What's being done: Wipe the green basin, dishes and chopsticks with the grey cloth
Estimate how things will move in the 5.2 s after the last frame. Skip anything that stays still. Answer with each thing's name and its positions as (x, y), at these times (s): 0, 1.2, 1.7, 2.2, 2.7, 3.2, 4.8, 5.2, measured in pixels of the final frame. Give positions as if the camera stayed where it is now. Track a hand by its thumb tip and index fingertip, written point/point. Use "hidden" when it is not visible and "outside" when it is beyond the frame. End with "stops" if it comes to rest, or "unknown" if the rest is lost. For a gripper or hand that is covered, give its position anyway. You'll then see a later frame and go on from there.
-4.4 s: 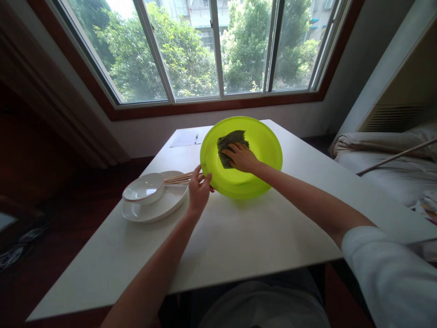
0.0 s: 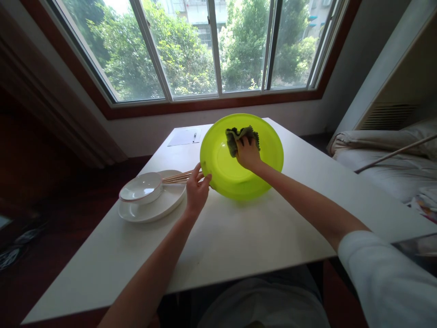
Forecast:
grey cloth: (242, 139) (240, 145) (227, 159) (239, 144) (239, 162) (222, 149) (229, 167) (224, 168)
right hand: (237, 151)/(235, 139) (241, 160)/(237, 145) (230, 176)/(226, 166) (238, 160)/(235, 150) (245, 175)/(236, 169) (223, 162)/(216, 154) (222, 178)/(225, 173) (217, 172)/(216, 175)

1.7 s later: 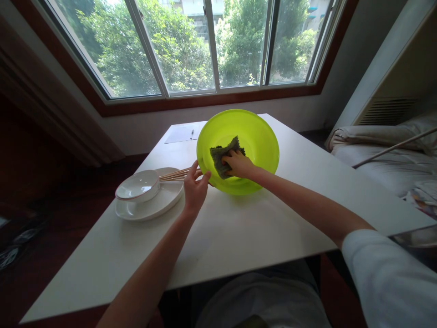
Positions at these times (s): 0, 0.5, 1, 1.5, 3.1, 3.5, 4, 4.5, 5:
green plastic basin: (238, 152) (239, 153) (236, 152) (239, 153) (237, 153) (235, 152) (238, 155) (235, 160) (235, 163)
grey cloth: (225, 156) (237, 140) (237, 158) (220, 145) (226, 164) (222, 165) (232, 182) (240, 179) (235, 173)
left hand: (211, 172)/(200, 158) (211, 173)/(201, 159) (210, 173)/(200, 159) (210, 173)/(201, 159) (209, 173)/(198, 159) (211, 169)/(202, 159) (213, 171)/(206, 161) (213, 170)/(207, 165) (213, 169)/(205, 168)
right hand: (228, 172)/(224, 162) (236, 156)/(233, 146) (243, 172)/(234, 166) (221, 159)/(214, 150) (220, 175)/(223, 170) (215, 169)/(214, 172) (230, 184)/(232, 183) (247, 189)/(240, 176) (238, 184)/(239, 171)

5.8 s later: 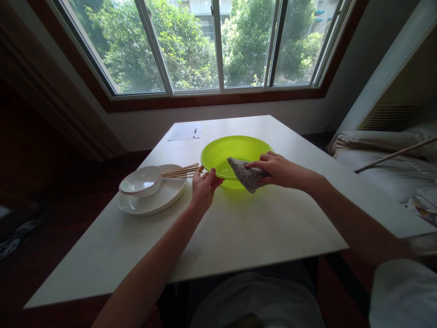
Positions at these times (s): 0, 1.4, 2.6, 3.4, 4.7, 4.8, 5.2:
grey cloth: (247, 174) (251, 173) (230, 174) (264, 162) (270, 161) (271, 163) (257, 173)
right hand: (258, 182)/(246, 167) (258, 182)/(253, 170) (235, 182)/(234, 174) (269, 173)/(265, 163) (276, 170)/(272, 162) (276, 173)/(272, 165) (263, 182)/(261, 171)

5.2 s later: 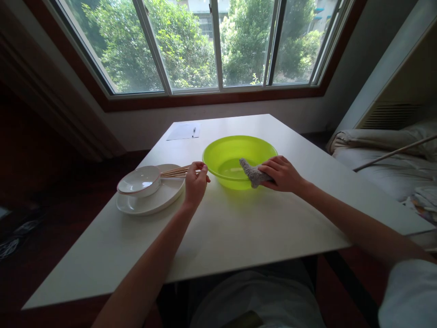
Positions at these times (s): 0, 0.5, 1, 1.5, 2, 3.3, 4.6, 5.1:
grey cloth: (254, 173) (235, 176) (250, 174) (262, 161) (254, 172) (257, 171) (243, 175) (241, 176)
left hand: (207, 167)/(206, 168) (226, 181)/(228, 179) (227, 181)/(228, 181) (225, 181)/(226, 180) (227, 181)/(227, 180) stops
right hand: (260, 182)/(258, 171) (239, 184)/(236, 173) (256, 182)/(252, 172) (269, 170)/(263, 162) (260, 178)/(257, 171) (263, 177)/(260, 170) (248, 183)/(248, 173) (250, 183)/(243, 174)

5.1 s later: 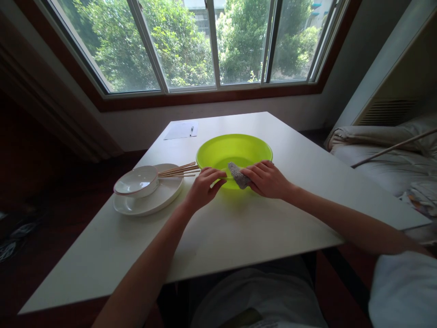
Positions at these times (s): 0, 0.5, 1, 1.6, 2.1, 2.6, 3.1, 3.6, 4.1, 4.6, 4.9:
grey cloth: (239, 175) (261, 156) (262, 153) (256, 170) (244, 175) (234, 175) (243, 175) (259, 153) (260, 152) (250, 167) (242, 176)
left hand: (226, 181)/(228, 178) (225, 181)/(227, 179) (226, 181)/(227, 179) (227, 181)/(228, 179) (227, 181)/(229, 179) (227, 181)/(229, 178) (227, 181)/(229, 179) (227, 181)/(228, 178) (221, 180)/(222, 178) stops
right hand: (248, 182)/(241, 173) (269, 163)/(263, 158) (272, 160)/(263, 155) (261, 176)/(256, 168) (250, 180)/(246, 172) (240, 179)/(237, 174) (248, 182)/(245, 173) (267, 161)/(262, 154) (268, 158)/(260, 152) (256, 175)/(253, 165) (246, 184)/(245, 173)

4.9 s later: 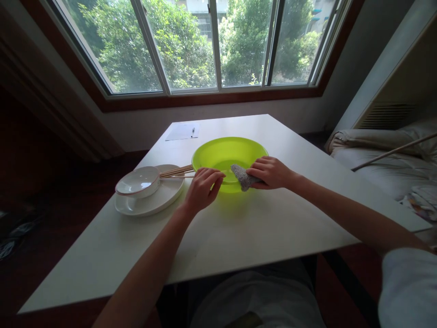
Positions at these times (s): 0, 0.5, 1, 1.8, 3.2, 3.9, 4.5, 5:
green plastic basin: (229, 164) (237, 164) stops
grey cloth: (244, 178) (233, 181) (234, 181) (267, 157) (233, 182) (265, 166) (266, 154) (264, 166)
right hand: (248, 185)/(247, 175) (231, 189)/(232, 175) (235, 186)/(232, 176) (276, 165)/(266, 160) (234, 185)/(233, 177) (271, 174)/(263, 167) (273, 161)/(266, 158) (269, 175)/(263, 167)

